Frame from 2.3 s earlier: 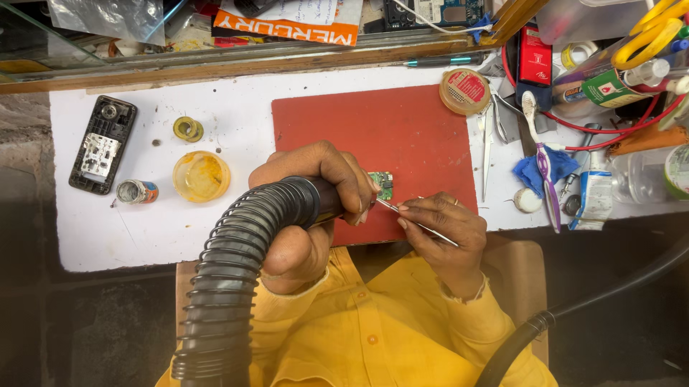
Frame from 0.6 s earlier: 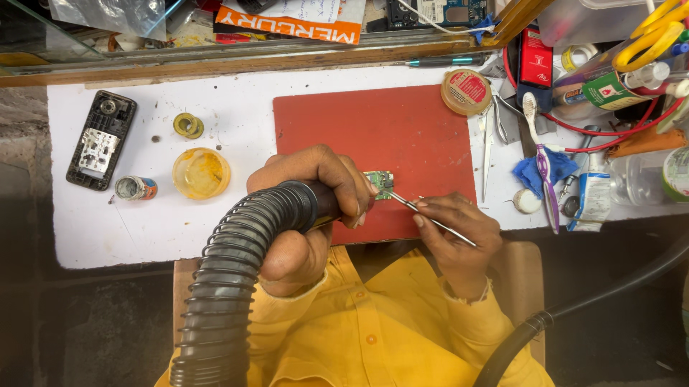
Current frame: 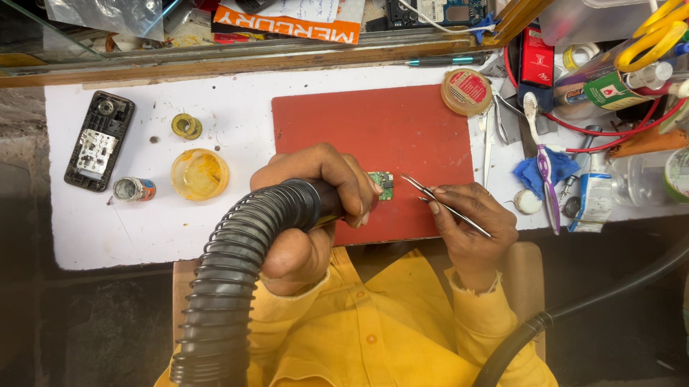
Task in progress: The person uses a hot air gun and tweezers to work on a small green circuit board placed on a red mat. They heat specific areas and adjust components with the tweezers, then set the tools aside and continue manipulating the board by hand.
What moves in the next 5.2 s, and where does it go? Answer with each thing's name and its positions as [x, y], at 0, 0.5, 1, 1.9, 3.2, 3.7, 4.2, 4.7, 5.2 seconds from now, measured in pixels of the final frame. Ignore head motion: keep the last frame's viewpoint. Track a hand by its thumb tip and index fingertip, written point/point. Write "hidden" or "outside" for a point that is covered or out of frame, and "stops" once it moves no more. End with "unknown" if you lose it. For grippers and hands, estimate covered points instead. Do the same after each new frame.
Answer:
black hot air gun with ribbed hose: [291, 204] [290, 208] [282, 210] [279, 209] [276, 213] stops
left hand: [261, 267]/[345, 205] [262, 271]/[345, 207] [251, 272]/[340, 208] [254, 268]/[338, 204] [245, 279]/[340, 210] [244, 274]/[336, 211] [243, 276]/[337, 211] stops

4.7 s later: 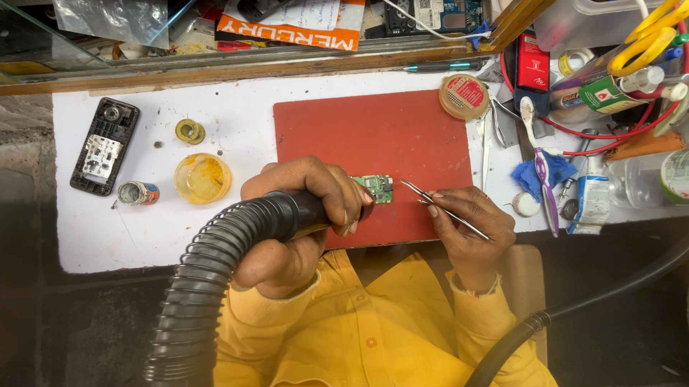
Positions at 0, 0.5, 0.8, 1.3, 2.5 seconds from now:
black hot air gun with ribbed hose: [270, 216] [271, 214] [267, 212] [265, 212] [296, 207]
metal tweezers: [444, 210] [444, 209] [444, 209] [443, 209] [422, 222]
left hand: [240, 279]/[334, 212] [238, 277]/[333, 211] [237, 273]/[330, 206] [234, 277]/[326, 208] [289, 255]/[350, 206]
right hand: [433, 204]/[437, 194] [433, 205]/[437, 193] [433, 204]/[438, 194] [433, 204]/[437, 194] [409, 217]/[411, 208]

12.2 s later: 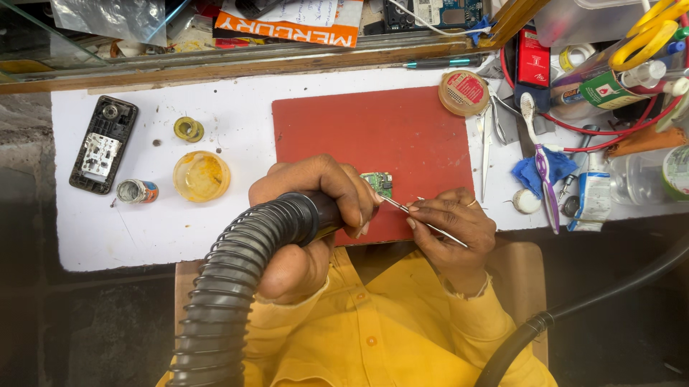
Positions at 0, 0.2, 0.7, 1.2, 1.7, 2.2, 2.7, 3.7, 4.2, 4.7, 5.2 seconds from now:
black hot air gun with ribbed hose: [287, 219] [289, 213] [295, 204] [294, 206] [289, 209] [291, 212] [293, 212] [287, 211] [286, 212] stops
left hand: [261, 279]/[342, 213] [263, 273]/[344, 209] [273, 265]/[347, 202] [275, 269]/[347, 204] [268, 274]/[348, 204] [269, 283]/[347, 208] [269, 280]/[347, 207] [267, 275]/[344, 206] [269, 283]/[346, 207] [262, 289]/[344, 207] [260, 288]/[343, 207]

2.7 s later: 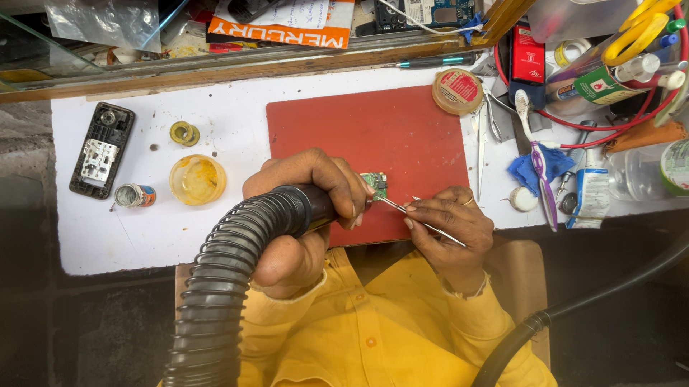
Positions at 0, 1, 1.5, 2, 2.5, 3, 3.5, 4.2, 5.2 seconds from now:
black hot air gun with ribbed hose: [282, 211] [276, 210] [275, 212] [273, 213] [271, 214] [270, 217] [269, 219] [275, 218] [277, 221]
left hand: [254, 276]/[338, 206] [252, 272]/[336, 205] [253, 279]/[337, 206] [247, 285]/[336, 206] [245, 284]/[335, 207] [246, 289]/[335, 209] [242, 294]/[335, 209] [246, 281]/[336, 214] [245, 284]/[336, 216]

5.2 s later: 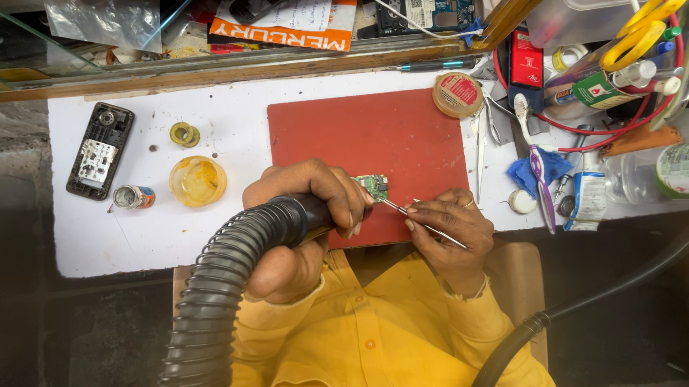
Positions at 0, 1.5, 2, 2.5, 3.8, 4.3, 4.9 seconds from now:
left hand: [248, 285]/[336, 216] [240, 285]/[331, 215] [243, 283]/[331, 214] [238, 282]/[330, 215] [316, 216]/[335, 219] [297, 222]/[333, 212] [292, 251]/[329, 222]

